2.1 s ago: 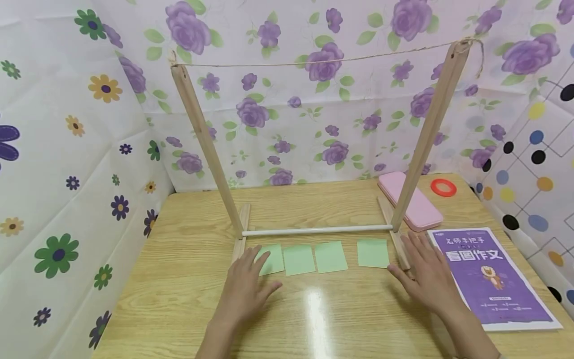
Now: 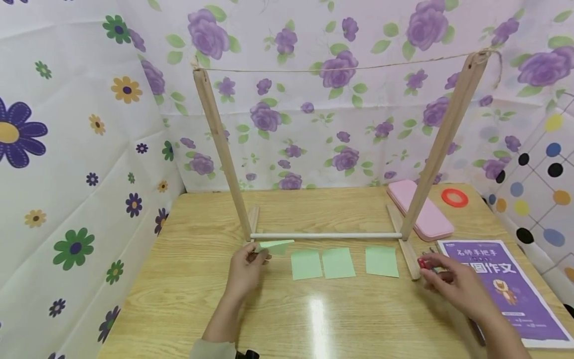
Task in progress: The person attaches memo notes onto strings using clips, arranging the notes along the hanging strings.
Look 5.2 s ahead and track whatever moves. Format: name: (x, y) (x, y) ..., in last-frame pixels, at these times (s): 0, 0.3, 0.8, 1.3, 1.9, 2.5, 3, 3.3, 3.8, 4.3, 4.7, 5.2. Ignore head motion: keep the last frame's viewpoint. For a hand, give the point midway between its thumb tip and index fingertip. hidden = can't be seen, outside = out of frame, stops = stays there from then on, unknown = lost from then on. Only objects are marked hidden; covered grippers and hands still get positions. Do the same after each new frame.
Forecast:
green memo note: (274, 246) (267, 236) (267, 224) (263, 208) (254, 174) (244, 148) (239, 127) (241, 124) (238, 119) (237, 116) (236, 113) (235, 109)
red clothespin: (425, 263) (414, 255) (398, 237) (375, 203) (341, 159) (309, 114) (271, 55) (251, 51) (234, 53) (233, 66) (233, 72) (232, 74)
left hand: (266, 248) (260, 241) (258, 229) (254, 215) (246, 185) (239, 164) (235, 146) (235, 144) (233, 139) (231, 136) (230, 134) (228, 131)
right hand: (413, 263) (404, 253) (390, 230) (371, 201) (338, 155) (309, 100) (268, 38) (246, 35) (229, 37) (224, 49) (223, 56) (221, 57)

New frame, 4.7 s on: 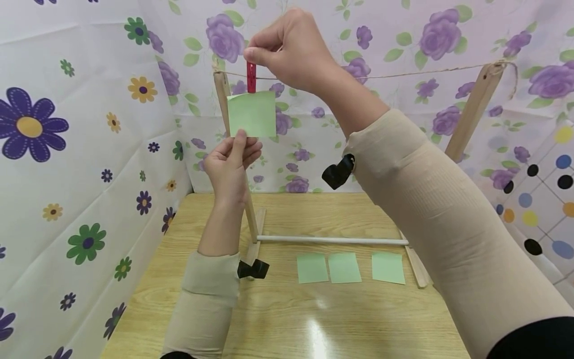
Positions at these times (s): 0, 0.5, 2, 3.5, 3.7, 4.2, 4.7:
left hand: (246, 135) (244, 132) (243, 129) (256, 147) (260, 158) (272, 187) (280, 213)
right hand: (243, 59) (241, 60) (242, 70) (318, 137) (331, 155) (357, 188) (382, 213)

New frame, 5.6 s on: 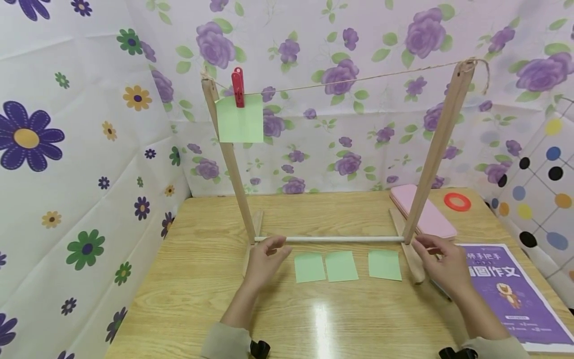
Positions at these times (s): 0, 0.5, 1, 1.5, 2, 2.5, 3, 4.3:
green memo note: (309, 268) (309, 268) (310, 267) (307, 264) (303, 263) (303, 263) (303, 264) (299, 248)
gray clothespin: (441, 290) (441, 290) hidden hidden hidden hidden (442, 288) (442, 253)
left hand: (286, 242) (293, 252) (300, 259) (298, 265) (295, 268) (295, 268) (295, 267) (294, 251)
right hand: (407, 240) (417, 254) (418, 270) (423, 274) (424, 277) (425, 278) (430, 288) (431, 247)

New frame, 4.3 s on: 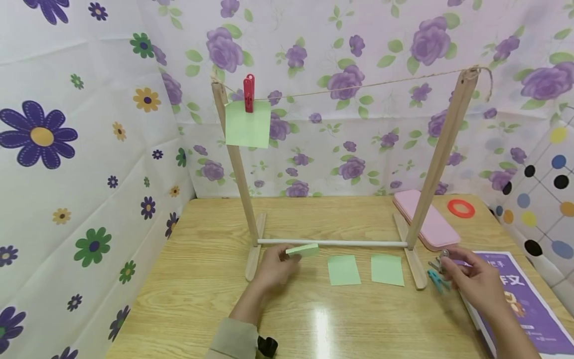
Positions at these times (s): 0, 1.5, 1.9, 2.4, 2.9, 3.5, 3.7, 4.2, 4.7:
green memo note: (303, 250) (295, 209) (292, 201) (301, 199) (305, 189) (309, 160) (309, 155) (307, 140) (306, 131)
gray clothespin: (446, 258) (409, 207) (398, 195) (387, 184) (369, 153) (338, 101) (331, 89) (314, 79) (310, 82)
left hand: (297, 253) (286, 215) (289, 210) (294, 208) (298, 199) (304, 175) (304, 169) (302, 156) (302, 148)
right hand: (435, 253) (405, 205) (394, 194) (383, 182) (366, 150) (337, 91) (330, 77) (310, 67) (305, 68)

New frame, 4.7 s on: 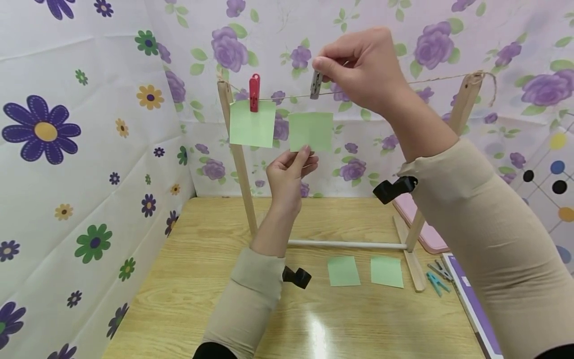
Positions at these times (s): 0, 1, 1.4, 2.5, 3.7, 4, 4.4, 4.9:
gray clothespin: (317, 83) (312, 92) (310, 94) (310, 94) (307, 101) stops
left hand: (306, 148) (306, 142) (306, 141) (306, 139) (306, 143) (307, 144) (311, 152) (312, 188)
right hand: (311, 68) (304, 78) (301, 80) (303, 88) (321, 77) (356, 98) (375, 134) (386, 179)

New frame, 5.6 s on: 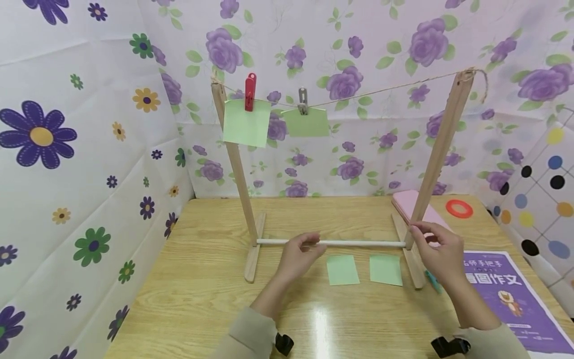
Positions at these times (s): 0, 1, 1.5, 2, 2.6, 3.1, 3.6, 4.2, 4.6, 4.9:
green memo note: (343, 270) (342, 269) (342, 271) (336, 266) (337, 273) (337, 275) (337, 274) (338, 275) (335, 264) (329, 248)
teal clothespin: (433, 281) (433, 281) (436, 273) (436, 276) (432, 273) (437, 269) (447, 257) (450, 245) (447, 244) (451, 239)
left hand: (319, 240) (330, 260) (327, 272) (320, 269) (324, 269) (323, 269) (323, 269) (323, 270) (320, 255) (312, 240)
right hand: (404, 226) (427, 270) (429, 273) (430, 284) (432, 284) (440, 268) (450, 257) (456, 249) (453, 242) (451, 235)

